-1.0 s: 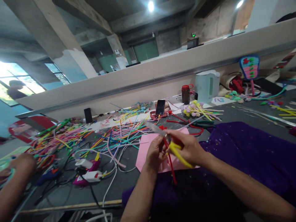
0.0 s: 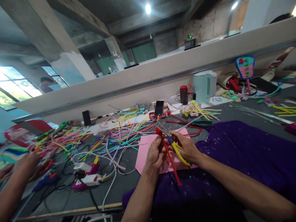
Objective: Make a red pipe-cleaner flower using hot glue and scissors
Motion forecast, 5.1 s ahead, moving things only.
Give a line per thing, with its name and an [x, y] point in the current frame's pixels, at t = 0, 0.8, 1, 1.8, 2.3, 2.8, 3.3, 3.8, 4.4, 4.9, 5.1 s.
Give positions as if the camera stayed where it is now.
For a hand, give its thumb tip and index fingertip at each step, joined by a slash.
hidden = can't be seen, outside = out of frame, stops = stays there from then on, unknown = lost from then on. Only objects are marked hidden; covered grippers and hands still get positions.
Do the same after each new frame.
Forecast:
yellow-handled scissors: [173, 142] [173, 141] [172, 142] [172, 141] [172, 141] [172, 140] [172, 140] [172, 140] [172, 139] [178, 133] [178, 134]
right hand: [170, 148]/[170, 133] [170, 148]/[170, 133] [171, 148]/[170, 132] [173, 145]/[171, 132] [175, 145]/[172, 131] [175, 145]/[172, 131] [176, 145]/[171, 131] [175, 144]/[172, 130] [176, 144]/[172, 130] [176, 139]/[177, 127] [176, 141]/[176, 127]

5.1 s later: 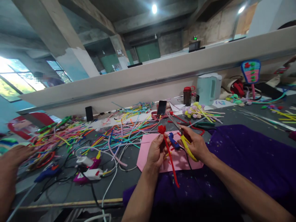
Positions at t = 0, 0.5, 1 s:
yellow-handled scissors: [182, 134] [175, 140] [175, 141]
red pipe-cleaner flower with stem: [169, 152] [168, 147] [166, 144]
right hand: [179, 141]/[180, 127] [178, 147]/[175, 133] [178, 147]/[175, 133]

